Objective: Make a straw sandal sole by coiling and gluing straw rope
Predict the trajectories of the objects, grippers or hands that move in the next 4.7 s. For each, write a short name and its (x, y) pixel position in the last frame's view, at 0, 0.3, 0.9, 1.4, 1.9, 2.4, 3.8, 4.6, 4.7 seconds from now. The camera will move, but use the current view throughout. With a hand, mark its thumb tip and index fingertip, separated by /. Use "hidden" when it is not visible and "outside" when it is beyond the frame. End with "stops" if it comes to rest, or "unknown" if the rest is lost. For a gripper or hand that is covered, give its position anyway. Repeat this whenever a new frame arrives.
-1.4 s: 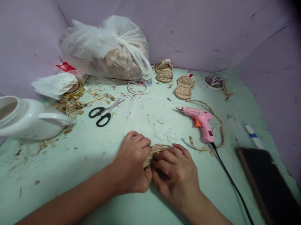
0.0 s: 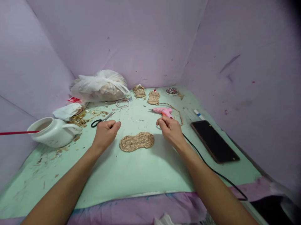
coiled straw rope sandal sole: (137, 142) (137, 142) (136, 140) (136, 140) (137, 138) (139, 132) (142, 134) (135, 131) (137, 132)
left hand: (119, 123)/(110, 131) (119, 125)/(113, 133) (125, 138)/(125, 140) (125, 137)/(127, 137) (125, 130)/(127, 131) (131, 113)/(133, 113) (139, 118)/(145, 118) (118, 132)/(121, 137) (122, 136)/(124, 142)
right hand: (160, 121)/(157, 126) (164, 117)/(161, 127) (156, 125)/(155, 123) (146, 137)/(147, 127) (148, 148)/(145, 127) (149, 140)/(149, 131) (142, 149)/(148, 127) (152, 128)/(153, 119) (150, 127)/(151, 119)

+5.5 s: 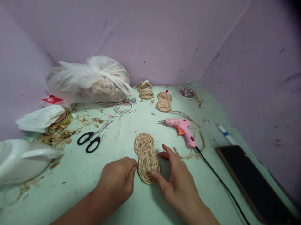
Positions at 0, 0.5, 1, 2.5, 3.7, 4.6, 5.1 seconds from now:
coiled straw rope sandal sole: (147, 157) (149, 158) (148, 159) (148, 160) (149, 160) (153, 158) (155, 159)
left hand: (133, 167)/(136, 172) (137, 169)/(140, 174) (136, 166)/(140, 168) (136, 163)/(139, 163) (141, 163)/(151, 160) (148, 163)/(149, 167) (145, 160)/(148, 157)
right hand: (155, 169)/(163, 147) (149, 175)/(160, 149) (150, 176)/(159, 152) (157, 167)/(156, 155) (149, 169)/(151, 160) (154, 166)/(149, 164) (168, 172)/(165, 161)

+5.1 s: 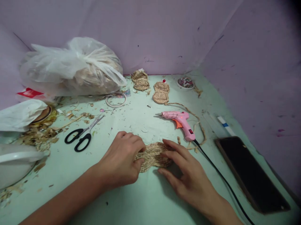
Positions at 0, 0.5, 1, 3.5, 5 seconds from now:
pink hot glue gun: (181, 119) (181, 119) (179, 117) hidden (196, 154)
left hand: (141, 158)/(144, 154) (144, 161)/(145, 157) (144, 160)/(145, 157) (137, 160)/(140, 159) (136, 160)/(140, 159)
right hand: (165, 169)/(162, 158) (194, 125)/(196, 125) (181, 127)/(182, 124) unknown

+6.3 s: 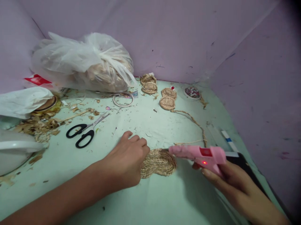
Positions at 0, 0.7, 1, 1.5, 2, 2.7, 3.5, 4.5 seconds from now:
pink hot glue gun: (203, 156) (197, 127) stops
left hand: (140, 164)/(146, 161) (151, 175)/(150, 156) (149, 173)/(152, 160) (148, 171)/(152, 163) (151, 168)/(152, 166) (148, 166)/(151, 163) (147, 168)/(151, 158) (140, 160)/(156, 146)
right hand: (201, 169)/(202, 172) (174, 170)/(170, 159) (162, 173)/(157, 167) (159, 171)/(156, 170) (159, 170)/(156, 171) (160, 168)/(155, 169) (159, 167)/(156, 168) (163, 171)/(159, 160)

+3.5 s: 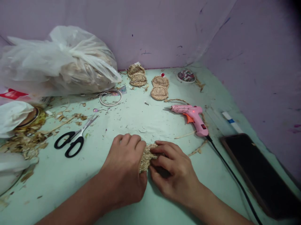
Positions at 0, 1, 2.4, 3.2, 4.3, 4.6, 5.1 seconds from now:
coiled straw rope sandal sole: (148, 157) (146, 157) (137, 151) (133, 152) stops
pink hot glue gun: (192, 114) (192, 114) (205, 107) (183, 150) (176, 156) (178, 156) (176, 157)
left hand: (142, 168)/(146, 156) (133, 162)/(148, 144) (130, 147)/(133, 136) (126, 146)/(129, 135) stops
right hand: (155, 165)/(151, 167) (160, 168)/(153, 158) (202, 124)/(205, 124) (189, 164)/(192, 170) (184, 168)/(175, 154) (183, 166)/(176, 155) (183, 168)/(175, 160)

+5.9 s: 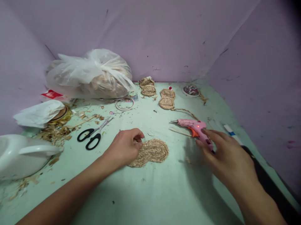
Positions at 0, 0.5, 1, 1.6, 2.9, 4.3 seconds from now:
left hand: (139, 145)/(143, 142) (144, 160)/(145, 145) (145, 163)/(147, 151) (145, 162)/(147, 151) (145, 161)/(148, 153) (146, 161)/(148, 155)
right hand: (196, 141)/(197, 132) (157, 161)/(155, 134) (157, 164)/(152, 139) (158, 163)/(152, 141) (155, 160)/(149, 157) (156, 160)/(150, 156)

